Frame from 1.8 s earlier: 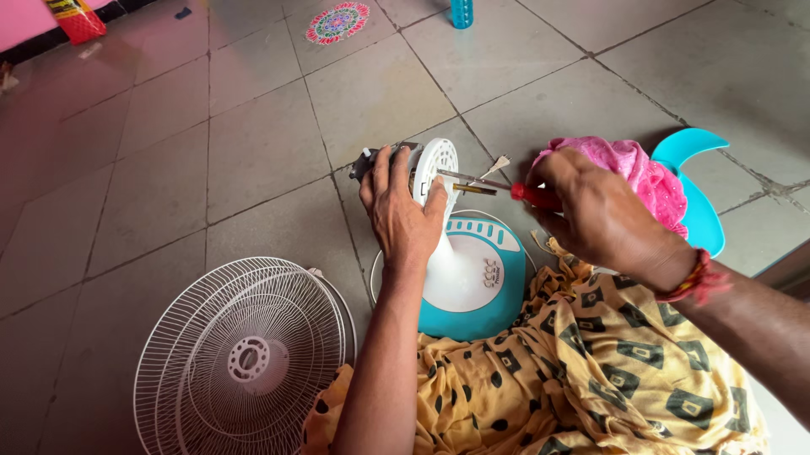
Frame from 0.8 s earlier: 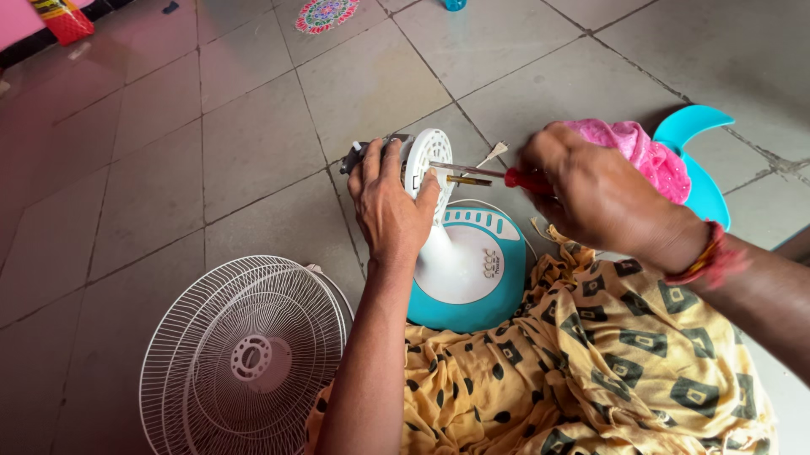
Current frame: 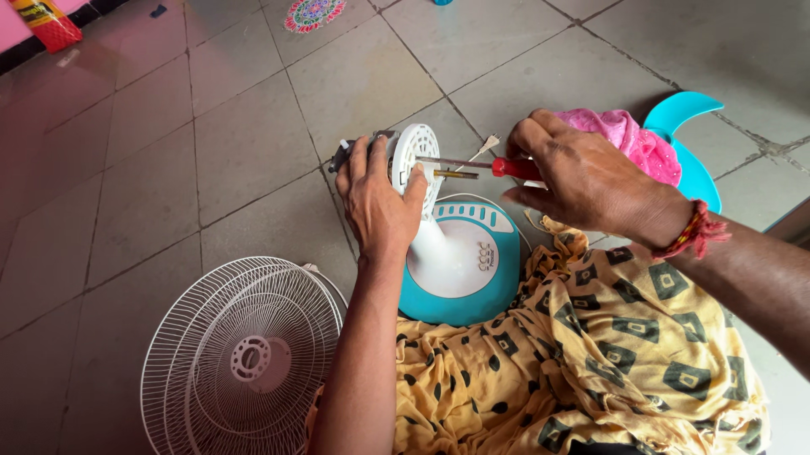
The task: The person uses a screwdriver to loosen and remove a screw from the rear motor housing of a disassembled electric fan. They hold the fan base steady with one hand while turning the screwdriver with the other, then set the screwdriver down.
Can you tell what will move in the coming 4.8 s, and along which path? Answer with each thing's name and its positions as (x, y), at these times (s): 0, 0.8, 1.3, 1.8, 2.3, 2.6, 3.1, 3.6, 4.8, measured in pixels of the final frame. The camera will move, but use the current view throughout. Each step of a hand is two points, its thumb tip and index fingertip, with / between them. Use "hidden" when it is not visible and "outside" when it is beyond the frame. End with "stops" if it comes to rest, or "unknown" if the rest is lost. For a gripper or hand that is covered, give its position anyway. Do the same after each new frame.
red-handled screwdriver: (500, 167) (505, 165) (547, 174) (522, 200) (515, 198) (513, 195) (521, 164) (514, 165) (519, 148)
white and teal table fan body with motor: (429, 233) (432, 230) (434, 226) stops
right hand: (507, 193)/(515, 155) (510, 185)/(519, 157) (565, 199)/(566, 174) (544, 218)/(547, 199) (533, 216)/(540, 196) (537, 211)/(546, 197) (543, 181)/(556, 168) (535, 182)/(546, 169) (544, 161)/(554, 154)

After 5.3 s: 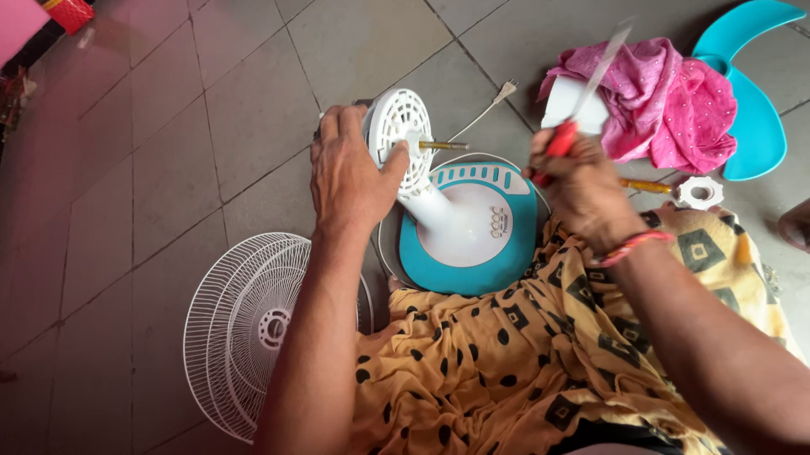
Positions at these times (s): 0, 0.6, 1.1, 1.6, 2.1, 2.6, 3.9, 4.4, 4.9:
red-handled screwdriver: (566, 130) (467, 139) (460, 136) (504, 144) (605, 231) (665, 183) (520, 99) (526, 110) (499, 141)
white and teal table fan body with motor: (425, 202) (427, 200) (426, 202) (426, 203) (388, 191) (438, 131) (445, 141) (443, 196) (430, 189)
left hand: (403, 146)/(361, 104) (402, 146)/(362, 110) (408, 180)/(353, 106) (423, 180)/(424, 87) (572, 136)/(665, 78) (748, 69)/(768, 53) (468, 128)/(358, 51) (421, 153)/(310, 129) (408, 153)/(313, 134)
right hand: (532, 156)/(536, 138) (426, 157)/(428, 139) (422, 159)/(429, 140) (466, 151)/(470, 136) (560, 211)/(600, 198) (655, 175)/(629, 201) (480, 117)/(485, 104) (548, 139)/(539, 90) (528, 160)/(520, 139)

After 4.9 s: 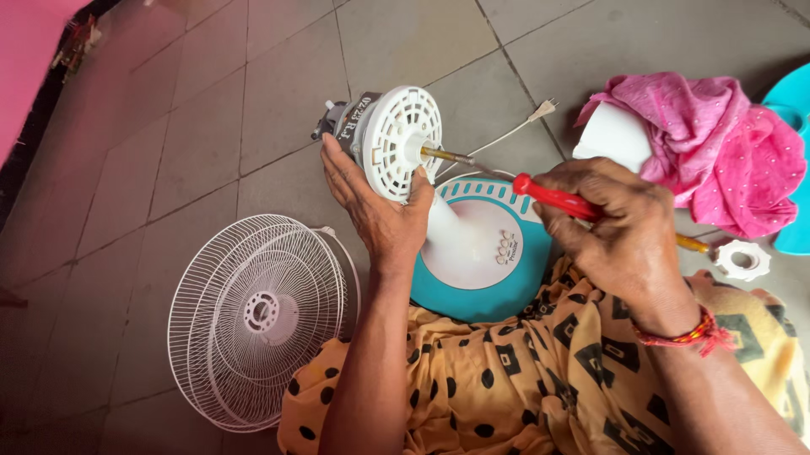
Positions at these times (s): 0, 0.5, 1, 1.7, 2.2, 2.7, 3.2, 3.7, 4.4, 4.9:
red-handled screwdriver: (523, 185) (512, 193) (508, 192) (508, 184) (502, 179) (511, 175) (508, 173) (512, 174) (509, 175) (515, 177)
right hand: (550, 211)/(546, 187) (537, 217)/(533, 195) (527, 216)/(526, 191) (526, 205)/(553, 193) (522, 194)/(542, 179) (539, 181)/(561, 176) (537, 179)/(556, 170) (538, 189)/(550, 172) (539, 192)/(554, 180) (544, 188)/(562, 172)

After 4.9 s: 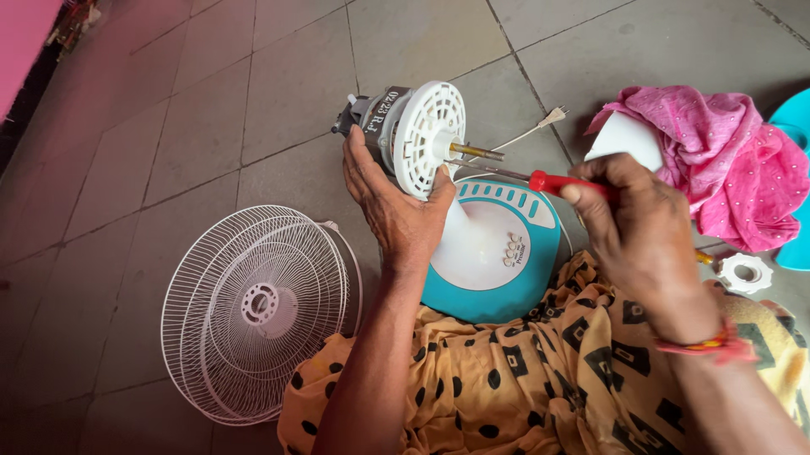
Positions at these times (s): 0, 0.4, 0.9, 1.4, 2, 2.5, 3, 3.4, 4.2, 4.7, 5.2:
red-handled screwdriver: (538, 181) (534, 182) (539, 178) (535, 186) (536, 192) (537, 196) (536, 186) (527, 212) stops
right hand: (568, 194)/(588, 177) (554, 205)/(572, 191) (568, 193)/(583, 177) (556, 205)/(565, 188) (555, 218)/(561, 185) (557, 221)/(553, 195) (567, 216)/(547, 176) (532, 224)/(529, 211) (550, 252)/(547, 217) (552, 245)/(559, 223) (546, 253)/(556, 215)

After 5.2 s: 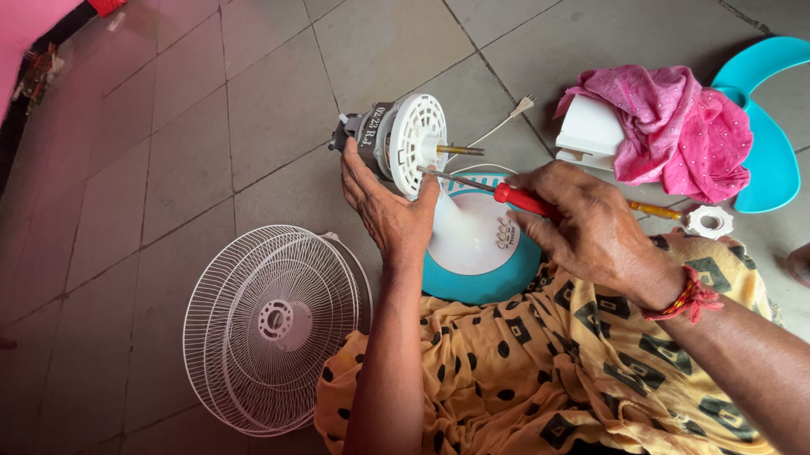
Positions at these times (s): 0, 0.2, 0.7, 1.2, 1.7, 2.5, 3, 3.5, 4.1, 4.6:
red-handled screwdriver: (502, 192) (504, 182) (510, 184) (505, 188) (510, 184) (470, 126) (522, 181) (515, 190) (530, 223) (483, 198)
white and teal table fan body with motor: (444, 212) (445, 213) (444, 215) (440, 220) (442, 224) (443, 212) (439, 209) (430, 201) (402, 222) (405, 221)
left hand: (432, 178)/(349, 142) (432, 177)/(348, 141) (433, 172)/(349, 141) (432, 171)/(346, 144) (430, 176)/(347, 147) (429, 173)/(349, 140) (428, 175)/(347, 142) (418, 176)/(345, 133) (367, 196)/(321, 132) (374, 191)/(318, 123)
right hand: (521, 221)/(523, 187) (543, 200)/(522, 170) (517, 201)/(527, 180) (508, 207)/(526, 175) (510, 171)/(526, 193) (449, 132)/(440, 129) (511, 189)/(517, 184) (506, 201)/(514, 181) (515, 232)/(535, 224) (499, 218)/(501, 198)

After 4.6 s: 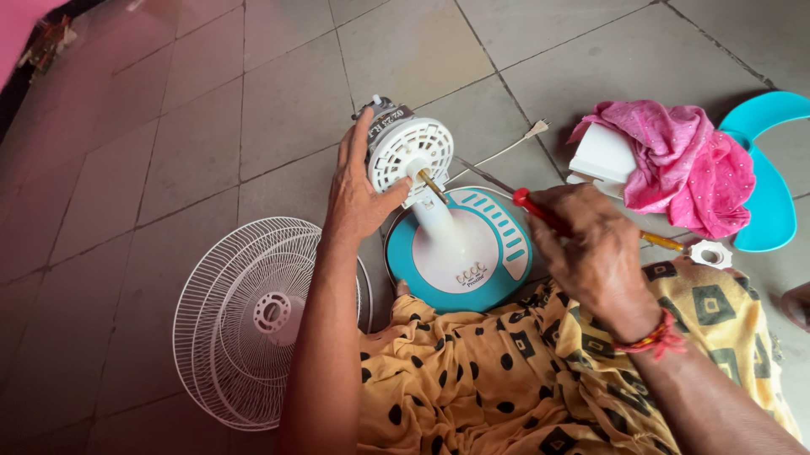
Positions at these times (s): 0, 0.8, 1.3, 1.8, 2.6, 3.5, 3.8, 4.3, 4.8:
red-handled screwdriver: (521, 197) (492, 200) (490, 197) (484, 199) (484, 201) (476, 209) (480, 206) (485, 205) (484, 199)
white and teal table fan body with motor: (434, 216) (425, 216) (423, 220) (408, 226) (411, 232) (411, 233) (413, 231) (416, 230) (416, 222)
left hand: (406, 184)/(363, 110) (405, 184)/(363, 110) (404, 185)/(361, 111) (400, 185)/(356, 111) (402, 188)/(358, 110) (425, 175)/(438, 164) (431, 178)/(434, 169) (430, 170)/(446, 151) (419, 130)/(410, 109)
right hand: (534, 218)/(539, 199) (501, 220)/(506, 199) (495, 219)/(500, 202) (486, 210)/(504, 208) (486, 214)/(498, 202) (480, 223)/(494, 203) (483, 205)/(496, 213) (499, 230)/(507, 212) (496, 220)/(503, 199)

